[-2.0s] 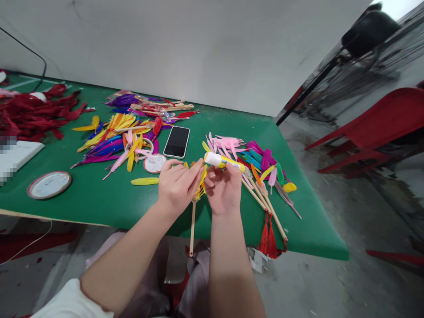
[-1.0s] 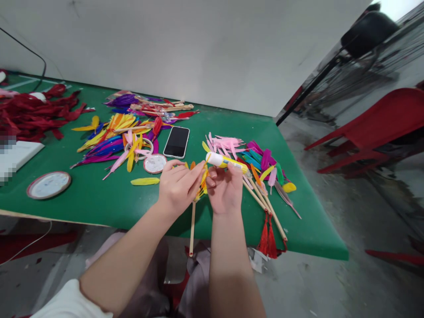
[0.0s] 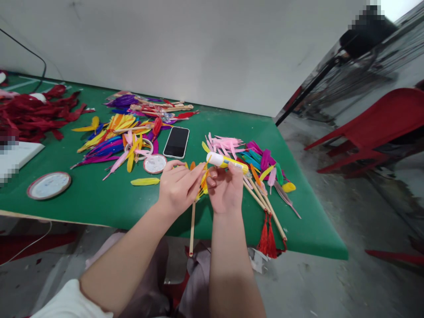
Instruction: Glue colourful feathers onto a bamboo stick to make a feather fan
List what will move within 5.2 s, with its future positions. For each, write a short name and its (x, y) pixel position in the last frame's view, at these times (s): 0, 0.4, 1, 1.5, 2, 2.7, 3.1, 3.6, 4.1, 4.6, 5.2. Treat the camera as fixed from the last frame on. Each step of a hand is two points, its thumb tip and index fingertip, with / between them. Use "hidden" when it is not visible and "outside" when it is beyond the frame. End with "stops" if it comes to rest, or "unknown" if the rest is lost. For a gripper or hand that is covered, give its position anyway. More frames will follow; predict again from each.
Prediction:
yellow glue tube with white cap: (227, 163) (228, 162) (234, 164) (245, 161) (238, 168) (235, 172) (236, 173) (237, 173) (238, 177) stops
golden yellow feather: (203, 166) (192, 172) (191, 161) (185, 156) (179, 162) (171, 165) (182, 165) (182, 166) (185, 175) (200, 208) (251, 183)
left hand: (200, 174)/(208, 165) (200, 170)/(205, 169) (196, 166)/(198, 158) (187, 161)/(189, 157) (181, 166)/(184, 158) (175, 173)/(184, 170) (181, 172)/(184, 167) (182, 174)/(187, 169) (186, 182)/(199, 178) (190, 190)/(210, 192) (203, 211)/(183, 216)
right hand: (229, 162)/(225, 163) (229, 157)/(224, 161) (241, 157)/(234, 168) (245, 166)/(244, 154) (236, 168)/(241, 161) (228, 172)/(240, 163) (228, 174)/(237, 167) (225, 176)/(237, 167) (219, 187)/(212, 193) (198, 200)/(195, 206) (229, 179)/(228, 177)

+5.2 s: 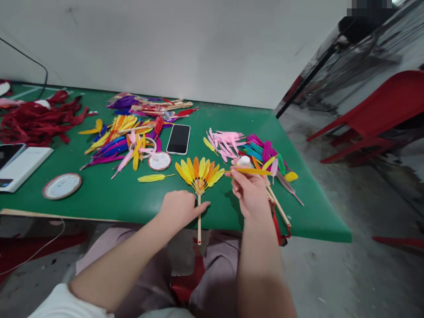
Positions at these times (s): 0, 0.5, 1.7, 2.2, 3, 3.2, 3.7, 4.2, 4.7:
yellow and orange feather fan on bamboo stick: (199, 185) (198, 184) (203, 165) (202, 166) (196, 167) stops
golden yellow feather: (254, 171) (256, 170) (234, 170) (233, 169) (226, 167) stops
left hand: (209, 202)/(190, 208) (199, 198)/(193, 205) (203, 182)/(201, 178) (205, 183)/(202, 179) (200, 179)/(199, 184) stops
right hand: (233, 169)/(232, 167) (241, 167)/(235, 167) (224, 169)/(222, 177) (221, 170)/(220, 176) (209, 173)/(208, 178) (208, 174)/(208, 177) (225, 168)/(220, 177) (222, 170)/(220, 178) (203, 177)/(204, 178)

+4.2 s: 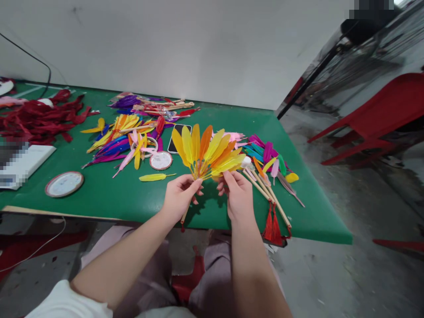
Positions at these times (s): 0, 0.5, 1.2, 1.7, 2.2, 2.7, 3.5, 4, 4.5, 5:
left hand: (203, 180)/(199, 187) (202, 179)/(200, 185) (201, 179)/(200, 185) (201, 180)/(200, 186) (205, 184)/(206, 181) (204, 180)/(198, 187) (203, 180)/(200, 186) (203, 180)/(196, 188) stops
right hand: (223, 170)/(221, 178) (204, 177)/(205, 178) (203, 178)/(203, 177) (202, 178)/(203, 178) (206, 177)/(206, 178) (205, 178)/(205, 177) stops

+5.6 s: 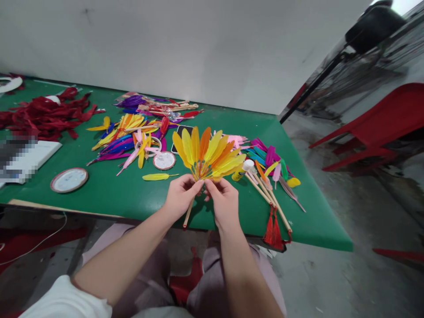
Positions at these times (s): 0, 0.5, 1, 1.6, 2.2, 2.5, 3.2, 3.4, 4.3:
left hand: (204, 181)/(197, 190) (199, 175)/(195, 184) (199, 174)/(198, 181) (201, 176)/(195, 186) (206, 180)/(202, 187) (207, 184)/(206, 185) (207, 183)/(203, 188) (206, 182)/(202, 188) (204, 180)/(198, 188)
right hand: (205, 180)/(205, 181) (201, 180)/(202, 185) (191, 188)/(192, 192) (198, 182)/(201, 188) (208, 179)/(209, 180) stops

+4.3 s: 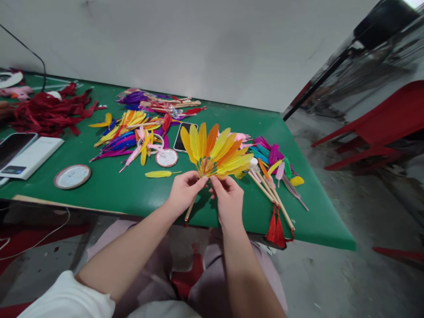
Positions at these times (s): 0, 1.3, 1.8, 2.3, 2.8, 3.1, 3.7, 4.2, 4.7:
yellow glue tube with white cap: (247, 168) (247, 168) (247, 168) (247, 168) (247, 168) (247, 168) (245, 167) (267, 172) (237, 179)
yellow and orange feather fan on bamboo stick: (205, 165) (204, 163) (203, 164) (211, 177) stops
lemon yellow feather: (160, 174) (160, 174) (160, 174) (166, 177) (173, 180) (178, 182) (184, 188) (198, 172) hidden
left hand: (209, 178)/(203, 186) (208, 176)/(202, 184) (199, 171)/(202, 174) (177, 174)/(177, 174) (184, 162)/(184, 157) (191, 164)/(190, 157) (197, 170)/(194, 167) (200, 173)/(200, 168) (209, 192)/(215, 188)
right hand: (212, 176)/(211, 180) (209, 175)/(211, 176) (195, 190)/(197, 192) (211, 199)/(212, 209) (265, 164)/(264, 168) (269, 168)/(274, 165) (237, 168)/(243, 162) (271, 170)/(258, 161) (248, 167)/(234, 176)

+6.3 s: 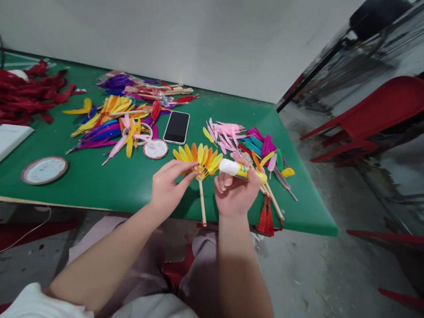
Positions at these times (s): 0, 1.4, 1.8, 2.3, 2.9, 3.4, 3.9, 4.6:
yellow glue tube with white cap: (242, 171) (216, 172) stops
right hand: (250, 165)/(240, 162) (224, 168)/(218, 166) stops

